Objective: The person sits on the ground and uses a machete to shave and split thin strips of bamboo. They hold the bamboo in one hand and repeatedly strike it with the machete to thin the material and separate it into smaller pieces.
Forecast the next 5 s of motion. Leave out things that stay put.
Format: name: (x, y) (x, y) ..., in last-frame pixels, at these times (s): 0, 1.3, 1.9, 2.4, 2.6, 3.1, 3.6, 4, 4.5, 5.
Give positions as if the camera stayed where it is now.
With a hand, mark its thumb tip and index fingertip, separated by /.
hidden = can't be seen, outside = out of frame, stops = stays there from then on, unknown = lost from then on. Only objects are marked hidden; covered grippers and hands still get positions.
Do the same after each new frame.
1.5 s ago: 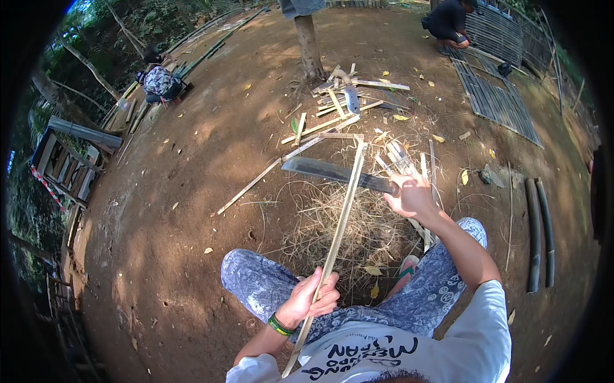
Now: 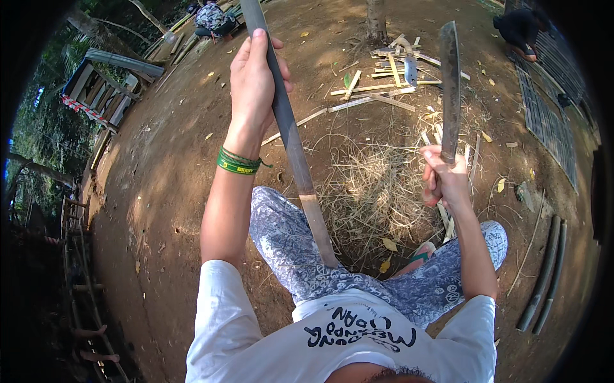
machete: (450, 117) (517, 231) (502, 211) (506, 200) (508, 195) (512, 181) (450, 151) (392, 201) (383, 191) (389, 191)
long bamboo strip with dark skin: (291, 139) (501, 182) (518, 143) stops
shorter pale bamboo strip: hidden hidden hidden hidden hidden (484, 171) (417, 147) (364, 203) (355, 191) (354, 188)
left hand: (259, 34)/(282, 50) (349, 182)/(347, 184) (350, 201)/(347, 198) (359, 214)/(354, 209) (359, 216)/(354, 210) (369, 204)/(367, 197) (397, 247)/(396, 194) (359, 267)/(331, 226) (339, 230)/(333, 222) (338, 221)/(332, 211)
right hand: (428, 153)/(424, 155) (500, 230)/(499, 232) (489, 219)/(488, 223) (449, 231)/(446, 224) (447, 231)/(446, 224) (489, 203)/(494, 205) (423, 169)/(428, 173) (361, 214)/(366, 219) (357, 212)/(357, 215) (387, 259)/(382, 262)

